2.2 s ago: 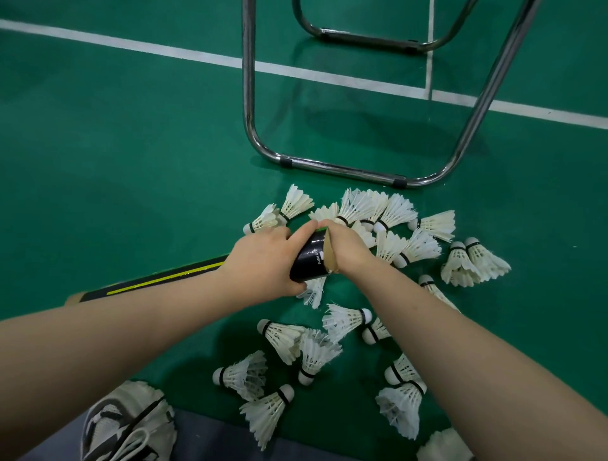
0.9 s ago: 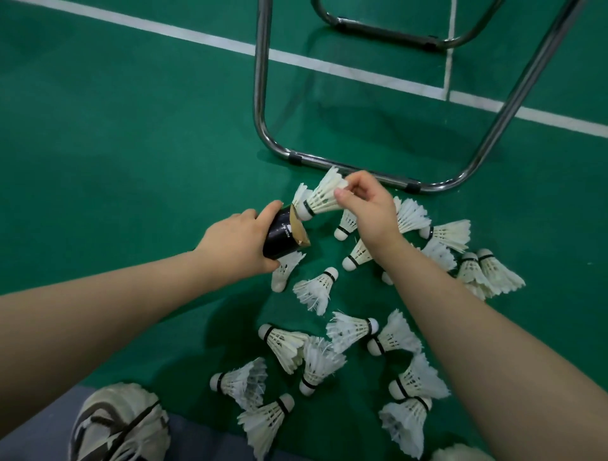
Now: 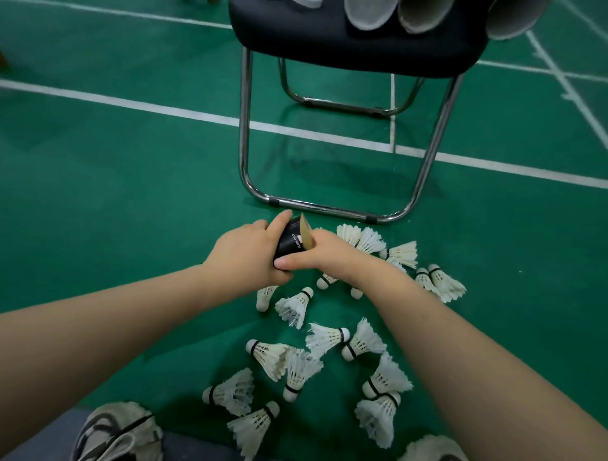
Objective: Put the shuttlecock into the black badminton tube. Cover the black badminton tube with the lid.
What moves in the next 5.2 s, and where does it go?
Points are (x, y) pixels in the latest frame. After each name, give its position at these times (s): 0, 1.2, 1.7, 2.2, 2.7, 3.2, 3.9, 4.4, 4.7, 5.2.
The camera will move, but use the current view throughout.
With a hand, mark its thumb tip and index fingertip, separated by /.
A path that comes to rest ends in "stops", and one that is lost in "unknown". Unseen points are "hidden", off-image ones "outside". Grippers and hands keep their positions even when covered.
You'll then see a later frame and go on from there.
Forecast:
black badminton tube: (214, 270) (251, 163) (258, 170) (260, 154) (262, 132) (275, 138) (271, 167) (252, 61) outside outside
left hand: (293, 261)/(289, 199) (273, 63)/(230, 8) (282, 69)/(238, 16) (287, 58)/outside (297, 28)/outside (329, 40)/outside (338, 93)/outside (320, 36)/outside outside outside
right hand: (275, 264)/(273, 251) outside (279, 3)/outside outside outside outside outside outside outside outside

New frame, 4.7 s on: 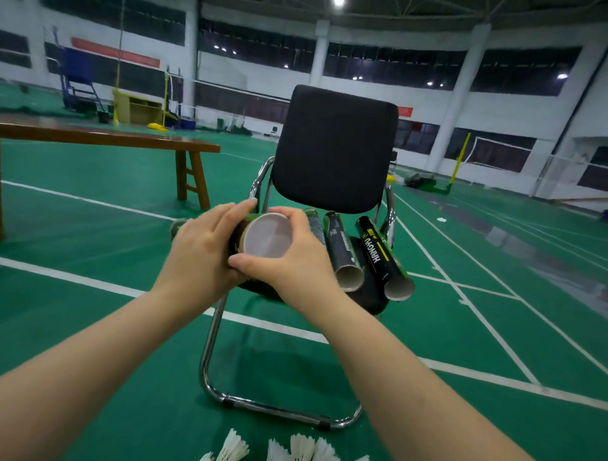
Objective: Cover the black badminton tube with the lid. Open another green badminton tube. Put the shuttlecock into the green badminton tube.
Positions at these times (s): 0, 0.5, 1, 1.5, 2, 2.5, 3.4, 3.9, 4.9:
black badminton tube: (228, 238) (291, 213) (307, 234) (311, 244) (317, 246) (309, 283) stops
white plastic tube lid: (267, 238) (292, 246) (292, 277) (300, 282) (311, 279) stops
green and grey badminton tube: (340, 249) (340, 249) (340, 249) (340, 249) (357, 249) (373, 235) (143, 368) outside outside
left hand: (260, 264)/(252, 199) (284, 250)/(297, 194) (292, 264)/(311, 228) (301, 275)/(319, 241) (303, 292)/(324, 238) (335, 305)/(351, 240) (209, 425)/(253, 348) outside/(199, 442) outside/(169, 446)
right hand: (230, 254)/(267, 207) (283, 257)/(292, 215) (295, 298)/(297, 261) (306, 305)/(304, 268) (350, 297)/(358, 256) (375, 281)/(378, 254) (233, 430)/(247, 373) outside/(196, 453) outside

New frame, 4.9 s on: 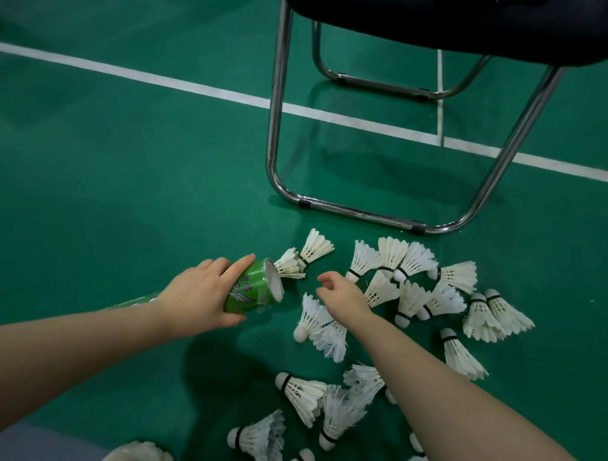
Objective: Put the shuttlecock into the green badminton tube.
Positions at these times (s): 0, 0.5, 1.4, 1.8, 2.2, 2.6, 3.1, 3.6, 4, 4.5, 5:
green and grey badminton tube: (185, 306) (153, 312) (198, 328) (211, 315) (222, 270) (225, 262) (251, 266) (310, 267) (310, 268) (298, 273) (297, 272)
white feather shuttlecock: (314, 247) (314, 247) (314, 247) (314, 247) (314, 247) (297, 241) (288, 246) hidden hidden hidden hidden
white feather shuttlecock: (380, 290) (380, 290) (380, 290) (380, 290) (380, 290) (380, 290) (380, 290) (380, 290) (380, 290) (378, 264) (323, 256)
left hand: (248, 316)/(251, 249) (232, 314)/(231, 245) (278, 316)/(272, 243) (282, 305)/(279, 235) (255, 286)/(242, 221) (252, 281)/(238, 219) (278, 286)/(264, 216) (322, 290)/(315, 218) (312, 291)/(304, 222) stops
right hand: (319, 286)/(318, 274) (289, 263)/(287, 265) (279, 281)/(274, 291) (274, 273)/(272, 270) (299, 250)/(331, 221) (307, 238)/(304, 241) (282, 267)/(277, 262) (333, 251)/(327, 270) (396, 267)/(398, 265) (400, 248)/(392, 267) (313, 259)/(304, 277)

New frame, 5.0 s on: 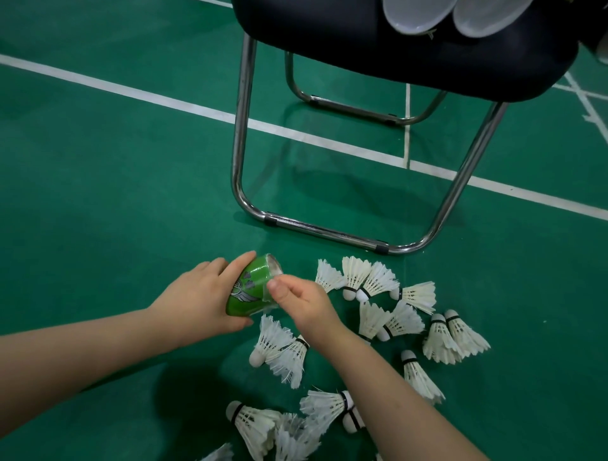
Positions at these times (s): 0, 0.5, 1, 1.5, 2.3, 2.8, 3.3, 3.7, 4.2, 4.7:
green and grey badminton tube: (234, 295) (253, 288) (237, 292) (237, 280) (325, 333) (313, 317) (311, 331) (318, 332) (329, 337) (310, 365)
white feather shuttlecock: (354, 276) (354, 276) (351, 278) (366, 237) hidden hidden hidden hidden hidden hidden
white feather shuttlecock: (416, 296) (416, 296) (416, 296) (416, 296) (416, 296) (416, 296) (419, 298) (457, 292) (435, 304) hidden
left hand: (262, 316)/(255, 240) (279, 314)/(275, 236) (261, 320)/(261, 249) (264, 300)/(258, 220) (419, 368)/(426, 265) (394, 328)/(404, 247) (383, 345)/(389, 266) (396, 343)/(401, 263) (405, 362)/(413, 279) (398, 384)/(397, 307)
right hand: (260, 280)/(255, 298) (325, 251)/(315, 260) (345, 276)/(358, 256) (369, 236)/(377, 235) (412, 356)/(413, 348) (440, 310)/(448, 281) (425, 305)/(419, 291) (465, 298)/(491, 306) (464, 326)/(436, 324) (404, 371)/(402, 364)

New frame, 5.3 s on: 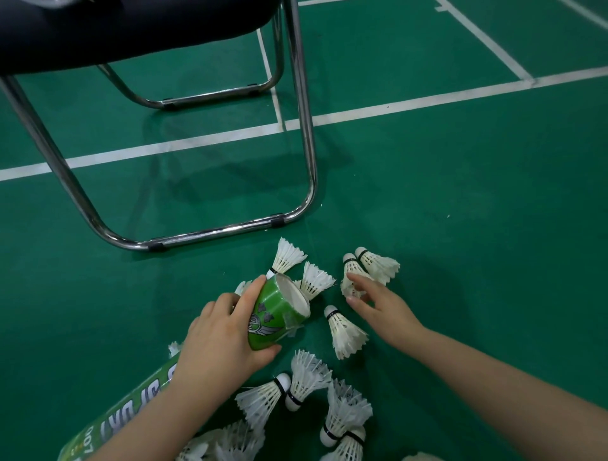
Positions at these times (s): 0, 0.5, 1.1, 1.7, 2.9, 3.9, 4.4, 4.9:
green and grey badminton tube: (182, 373) (186, 371) (176, 367) (187, 367) (155, 392) (161, 390) (159, 395) (182, 292)
white feather shuttlecock: (353, 275) (336, 268) (299, 271) hidden hidden hidden hidden hidden
white feather shuttlecock: (345, 333) (345, 333) (345, 333) hidden (342, 304) (290, 294) hidden hidden
left hand: (285, 336)/(259, 262) (287, 337)/(259, 262) (280, 332)/(251, 256) (292, 351)/(272, 275) (270, 349)/(246, 274) (278, 344)/(250, 267) (281, 377)/(269, 294) (283, 265)/(266, 203)
right hand: (347, 294)/(345, 270) (343, 277)/(343, 268) (310, 281)/(324, 281) (272, 344)/(273, 319) (342, 312)/(351, 284) (298, 295)/(294, 295) (270, 373)/(256, 353) (338, 218)/(336, 220)

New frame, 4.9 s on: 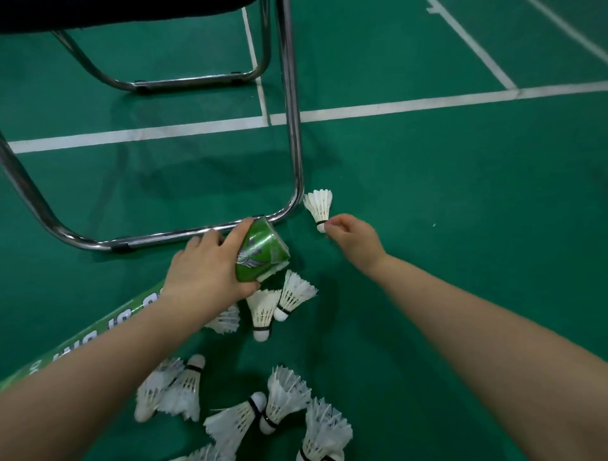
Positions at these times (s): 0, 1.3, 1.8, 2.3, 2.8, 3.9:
green and grey badminton tube: (147, 306) (172, 332) (168, 400) outside outside outside
white feather shuttlecock: (319, 208) (336, 229) (303, 312) hidden hidden hidden
left hand: (264, 276)/(247, 207) (283, 304)/(265, 228) (289, 367)/(251, 269) (277, 460)/(241, 354) outside/(244, 409) (149, 420)/(100, 335)
right hand: (324, 224)/(322, 227) (344, 209)/(344, 222) (310, 285)/(300, 312) outside outside (275, 285)/(271, 265)

